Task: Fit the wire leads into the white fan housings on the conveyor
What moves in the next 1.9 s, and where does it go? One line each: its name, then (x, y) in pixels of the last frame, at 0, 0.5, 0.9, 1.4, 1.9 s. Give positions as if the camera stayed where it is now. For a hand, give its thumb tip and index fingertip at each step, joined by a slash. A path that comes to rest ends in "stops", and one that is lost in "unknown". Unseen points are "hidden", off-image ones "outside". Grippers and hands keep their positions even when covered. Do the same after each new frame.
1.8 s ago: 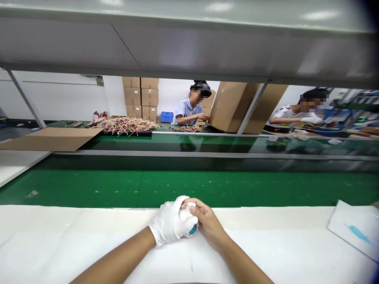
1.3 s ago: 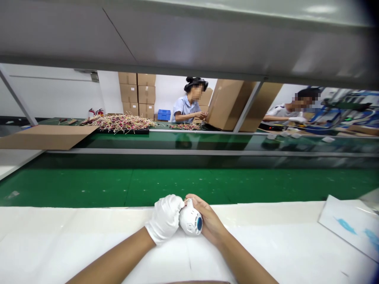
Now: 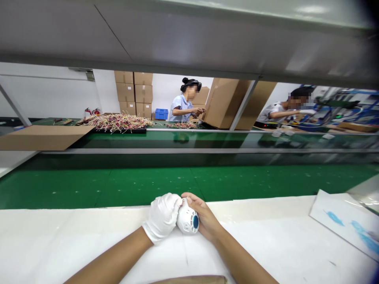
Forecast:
left hand: (177, 200)/(179, 205) (174, 203)/(178, 205) (177, 201)/(179, 203) (174, 203)/(179, 203) (176, 199)/(179, 197)

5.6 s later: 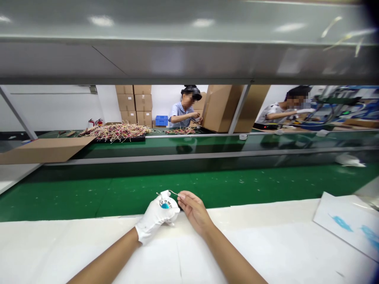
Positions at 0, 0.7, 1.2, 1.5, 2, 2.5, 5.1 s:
white round fan housing with blue center and wire lead: (168, 207) (171, 212) (173, 214) (172, 213) (172, 212) (170, 217) hidden
right hand: (182, 195)/(182, 193) (179, 199)/(181, 196) (176, 199)/(178, 198) (177, 197)/(179, 195) (177, 198)/(178, 194) (176, 199)/(178, 197) (165, 212)/(167, 207)

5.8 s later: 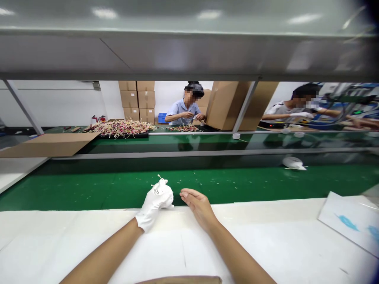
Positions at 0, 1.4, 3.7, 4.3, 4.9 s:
white round fan housing with blue center and wire lead: (163, 193) (163, 195) (171, 208) stops
left hand: (171, 191)/(170, 184) (168, 200)/(166, 182) unknown
right hand: (185, 193)/(184, 190) (184, 193)/(184, 193) (181, 198)/(181, 196) stops

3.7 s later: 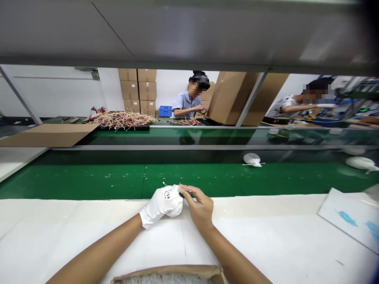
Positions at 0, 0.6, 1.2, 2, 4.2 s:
right hand: (182, 190)/(182, 188) (183, 191)/(182, 189) (182, 189)/(182, 188) (180, 186)/(178, 186) (181, 182)/(176, 181)

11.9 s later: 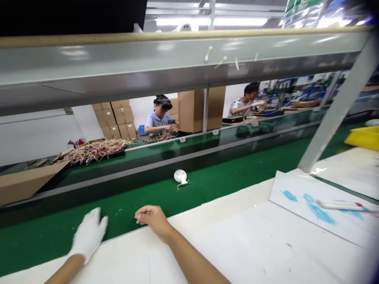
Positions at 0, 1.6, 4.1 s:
white round fan housing with wire lead: (181, 177) (121, 228) (126, 241)
right hand: (136, 216)/(137, 215) (145, 208)/(146, 206) (137, 220)/(138, 213)

